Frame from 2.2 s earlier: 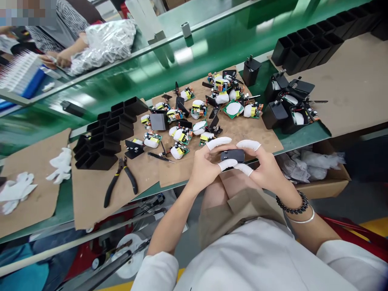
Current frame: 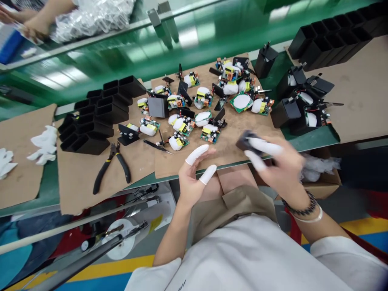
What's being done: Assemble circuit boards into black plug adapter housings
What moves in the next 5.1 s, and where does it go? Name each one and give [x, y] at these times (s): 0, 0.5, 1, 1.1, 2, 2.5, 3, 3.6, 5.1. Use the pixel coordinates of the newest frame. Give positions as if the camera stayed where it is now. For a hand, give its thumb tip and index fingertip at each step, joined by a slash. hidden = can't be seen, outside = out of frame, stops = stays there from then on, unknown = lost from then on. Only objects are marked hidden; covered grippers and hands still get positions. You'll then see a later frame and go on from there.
black plug adapter with board inside: [247, 142] [250, 147] [247, 150] [247, 145] [245, 150] [241, 179] [235, 220] [229, 189] [229, 174]
left hand: [217, 168]/[208, 147] [248, 139]/[253, 134] [245, 145]/[251, 136] [243, 147]/[245, 131] [254, 163]/[245, 134] [254, 196]/[234, 158] [223, 238]/[246, 185] [226, 213]/[223, 154] [226, 180]/[194, 126]
right hand: [250, 152]/[247, 143] [244, 155]/[249, 135] [247, 155]/[242, 144] [247, 154]/[242, 144] [244, 161]/[250, 141] [244, 179]/[234, 173] [231, 217]/[223, 206] [247, 205]/[242, 184] [243, 164]/[236, 149]

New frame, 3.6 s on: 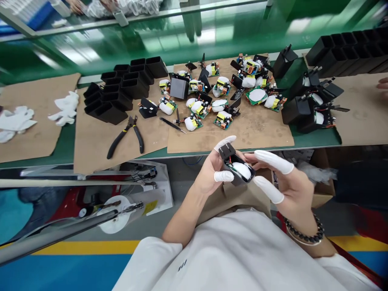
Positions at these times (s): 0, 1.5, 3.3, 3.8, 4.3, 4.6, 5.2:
black plug adapter with board inside: [238, 165] [245, 143] outside [170, 38] stops
green circuit board with plug cap: hidden hidden [302, 27] [283, 35] [274, 39] [267, 38] [278, 12]
left hand: [236, 179]/[235, 137] [247, 141]/[218, 101] [221, 135]/[224, 134] unknown
right hand: [254, 178]/[256, 153] [255, 142]/[250, 131] [239, 33]/outside [289, 43]/[279, 34] [277, 33]/[279, 44] [263, 49]/[271, 47] [296, 25]/[276, 27]

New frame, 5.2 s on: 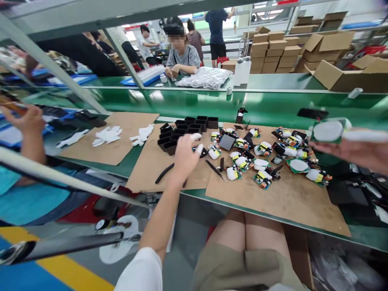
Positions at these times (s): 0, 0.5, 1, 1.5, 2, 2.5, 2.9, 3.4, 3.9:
green circuit board with plug cap: [329, 130] [375, 271] [349, 250] [351, 242] [350, 227] [359, 249] [351, 253] [350, 257] [338, 253]
black adapter housing: hidden [249, 168] [299, 203] [304, 205] [309, 211] [320, 225] [315, 232] [312, 233] [313, 237]
left hand: [200, 147]/[203, 139] [236, 168]/[237, 168] [310, 219]/[293, 190] [308, 221]/[315, 184] [308, 226]/[313, 197] [318, 235]/[340, 214] [315, 244]/[335, 223] [313, 246]/[331, 224] [317, 254]/[336, 227]
right hand: [340, 132]/[322, 130] [385, 289]/[344, 239] [343, 262]/[335, 231] [347, 254]/[338, 228] [328, 235]/[341, 217] [336, 261]/[356, 232] [333, 266]/[348, 235] [328, 273]/[344, 232] [323, 265]/[337, 236]

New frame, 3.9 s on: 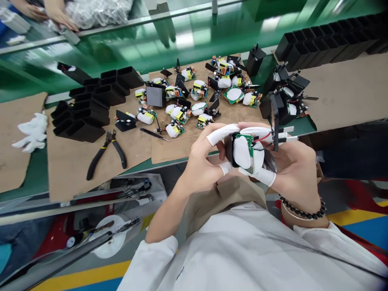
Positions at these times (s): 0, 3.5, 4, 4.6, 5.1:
green circuit board with plug cap: [244, 151] [236, 158] [236, 155] [235, 150] hidden
black adapter housing: [232, 150] [228, 155] [229, 154] [231, 150] [234, 136]
left hand: [239, 161]/[243, 130] [228, 162]/[237, 138] [237, 168]/[239, 140] [237, 170]/[236, 140] [234, 148]/[230, 124]
right hand: [240, 167]/[242, 137] [244, 175]/[265, 125] [236, 180]/[247, 114] [246, 146]/[240, 132] [239, 138]/[237, 137]

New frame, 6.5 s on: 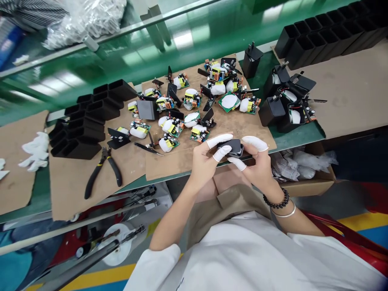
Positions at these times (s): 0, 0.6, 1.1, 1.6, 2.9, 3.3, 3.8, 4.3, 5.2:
green circuit board with plug cap: hidden hidden hidden hidden [199, 174] [198, 163] hidden hidden hidden
black adapter housing: [232, 149] [233, 150] [231, 151] [231, 146] [187, 180] [180, 170] [190, 25] [171, 29] [142, 52]
black adapter housing: hidden hidden hidden hidden [119, 90] [119, 90] [119, 90] [118, 84] [185, 150]
left hand: [232, 146]/[233, 137] [237, 149]/[240, 145] [237, 150]/[240, 145] [203, 169]/[192, 143] [184, 158]/[202, 169] [178, 154]/[197, 166] [141, 163]/[150, 152] [123, 79]/[112, 74] [193, 165]/[177, 135]
right hand: [230, 158]/[240, 139] [229, 159]/[239, 138] [230, 158]/[232, 141] [238, 152]/[236, 143] [215, 181]/[207, 168] [204, 173]/[187, 151] [183, 13]/[192, 21] [162, 21]/[167, 9] [257, 104]/[251, 113]

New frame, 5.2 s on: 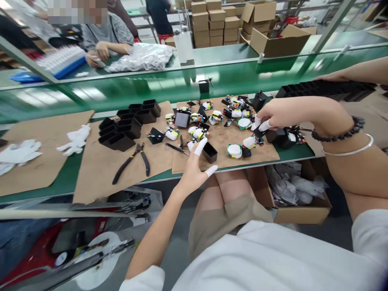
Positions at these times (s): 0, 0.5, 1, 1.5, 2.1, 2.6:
black adapter housing: [209, 152] [210, 152] [210, 154] [211, 153] [225, 176] [217, 166]
green circuit board with plug cap: [251, 141] [251, 148] [251, 147] [251, 142] [248, 179] [259, 170]
left hand: [215, 165]/[207, 139] [215, 160]/[207, 138] [216, 161]/[210, 139] [218, 162]/[208, 142] [241, 191]/[225, 157] [227, 174]/[215, 159]
right hand: [268, 124]/[263, 130] [257, 136]/[249, 133] [258, 148]/[246, 140] [254, 145]/[258, 141] [241, 197]/[247, 164] [259, 175]/[246, 155]

